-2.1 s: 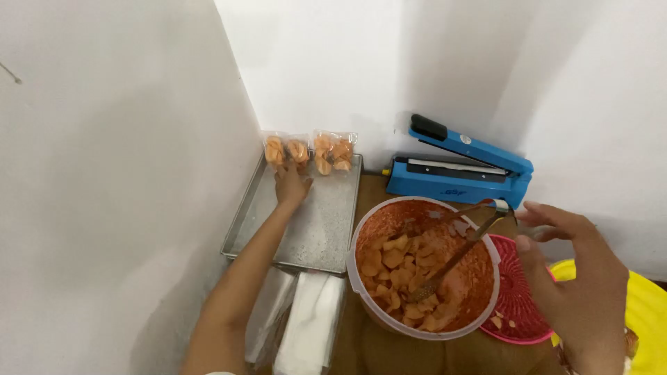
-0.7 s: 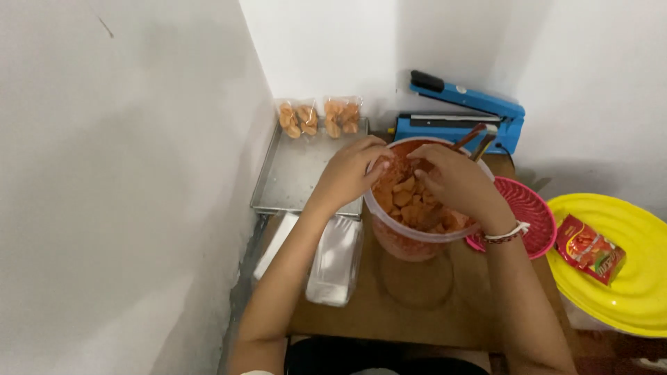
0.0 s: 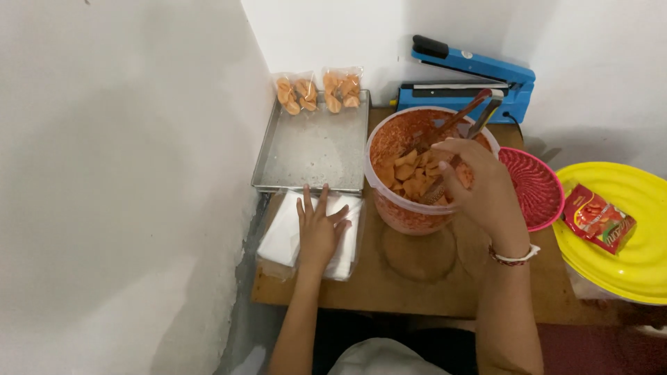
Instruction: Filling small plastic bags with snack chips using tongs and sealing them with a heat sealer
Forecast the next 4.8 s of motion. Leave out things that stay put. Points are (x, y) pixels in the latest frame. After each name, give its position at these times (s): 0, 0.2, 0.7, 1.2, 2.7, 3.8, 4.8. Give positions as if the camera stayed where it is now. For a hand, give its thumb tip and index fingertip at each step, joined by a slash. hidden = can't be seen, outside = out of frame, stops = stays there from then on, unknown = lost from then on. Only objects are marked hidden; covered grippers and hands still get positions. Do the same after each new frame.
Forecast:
metal tongs: (464, 130) (464, 130) (464, 130) (464, 130) (464, 130) (464, 130) (434, 139)
small clear plastic bag: (333, 231) (333, 231) (351, 145) (421, 119) (421, 124) (426, 120) (405, 122)
left hand: (350, 224)/(348, 209) (344, 215)/(344, 199) (352, 158)/(346, 127) (417, 140)/(399, 77) (415, 135)/(419, 120) (421, 139)/(424, 113) (420, 131)/(416, 118)
right hand: (440, 165)/(435, 150) (440, 165)/(438, 149) (431, 131)/(423, 115) (451, 117)/(451, 116) (442, 146)/(439, 118) (471, 113)/(463, 100) (440, 157)/(431, 113)

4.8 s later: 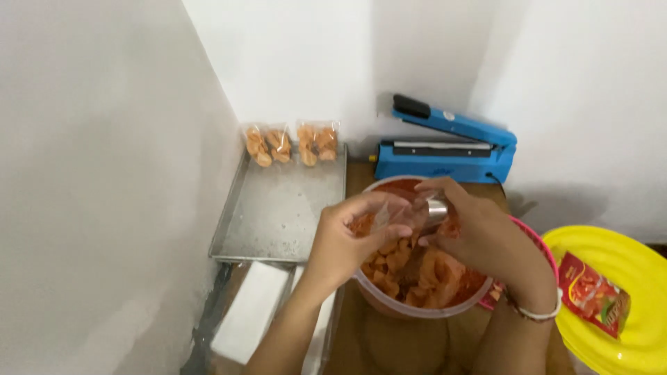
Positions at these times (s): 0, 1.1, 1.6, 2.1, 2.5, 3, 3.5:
metal tongs: (425, 227) (420, 222) (437, 213) (446, 215) (436, 231) (447, 225) (476, 224)
small clear plastic bag: (394, 217) (391, 216) (408, 218) (401, 212) (394, 206) (395, 208) (399, 205)
left hand: (411, 228)/(406, 208) (403, 223)/(398, 207) (407, 227)/(404, 208) (409, 225)/(407, 205) (401, 217)/(399, 196) stops
right hand: (431, 241)/(419, 190) (429, 240)/(416, 199) (444, 223)/(451, 184) (465, 229)/(441, 197) (449, 242)/(427, 213) (439, 243)/(432, 208) (471, 235)/(480, 206)

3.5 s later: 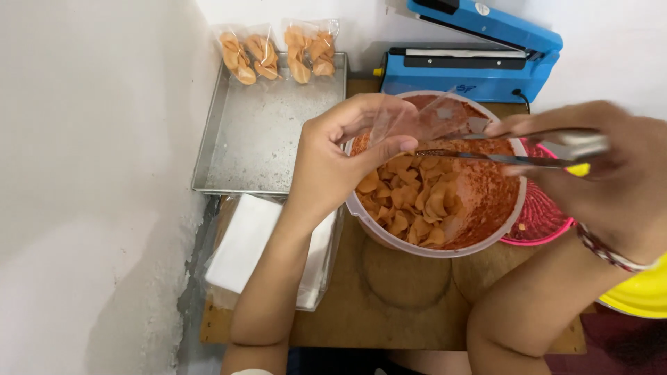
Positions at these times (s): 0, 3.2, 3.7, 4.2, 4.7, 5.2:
metal tongs: (505, 149) hidden hidden hidden (600, 129) (487, 153)
small clear plastic bag: (415, 125) (401, 119) (380, 101) (386, 94) (389, 106) (395, 111)
small orange chip: hidden (393, 153) (382, 130) (388, 127) (391, 134) (399, 142)
left hand: (414, 143)/(410, 109) (411, 131)/(408, 88) (383, 98)/(384, 63) (388, 104)/(391, 82) (394, 113)/(393, 90) (406, 118)/(403, 96)

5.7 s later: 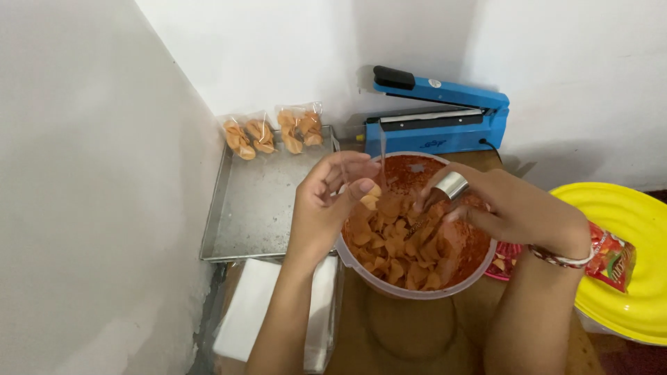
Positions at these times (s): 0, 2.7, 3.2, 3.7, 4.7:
metal tongs: (434, 208) hidden hidden (559, 201) (432, 202)
small clear plastic bag: (365, 175) (383, 198) (378, 190) (366, 189) (372, 198)
small orange chip: (370, 197) hidden (372, 219) (369, 221) (369, 224)
left hand: (372, 180)/(367, 162) (400, 207)/(396, 176) (383, 187)/(380, 166) (379, 200)/(362, 174) (384, 206)/(378, 176)

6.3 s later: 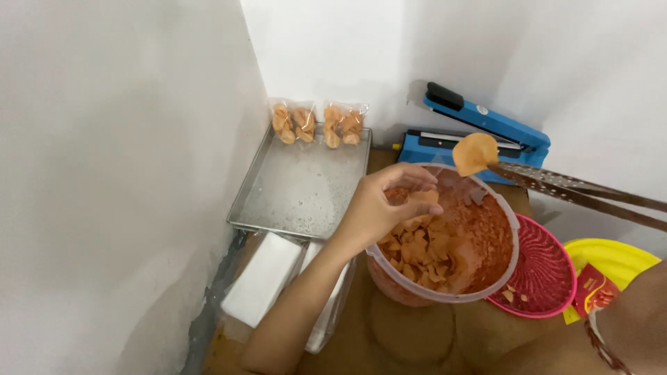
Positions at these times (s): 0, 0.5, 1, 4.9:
metal tongs: hidden hidden (566, 217) (609, 201)
small clear plastic bag: (425, 192) (439, 193) (421, 184) (416, 195)
round orange chip: hidden (431, 190) (417, 175) (416, 210)
left hand: (441, 211)/(436, 178) (442, 205)/(436, 180) (427, 186)/(423, 159) (419, 186)/(427, 163)

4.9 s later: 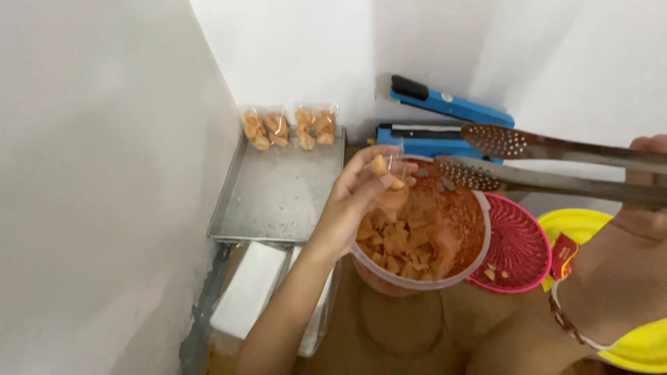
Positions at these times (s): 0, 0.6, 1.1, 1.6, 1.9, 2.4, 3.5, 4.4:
metal tongs: (568, 169) (566, 163) (547, 165) (552, 174) (547, 175) (546, 175) (444, 172) (435, 177)
small clear plastic bag: (389, 182) (379, 187) (378, 185) (381, 188) (379, 186) (367, 173) stops
round orange chip: (391, 197) (381, 200) (382, 197) (380, 196) (380, 196) (372, 181) stops
left hand: (391, 173)/(397, 150) (368, 159)/(379, 165) (364, 158)/(381, 146) (374, 160)/(382, 157) (362, 153)/(379, 155) (360, 155)/(357, 151) (365, 151)/(379, 133) (346, 145)/(366, 134)
right hand: outside (651, 177)/(648, 154) (647, 196)/(634, 155) (636, 184)/(620, 153) (647, 174)/(633, 147) (638, 196)/(622, 157) (445, 157)/(451, 147) (434, 167)/(437, 153)

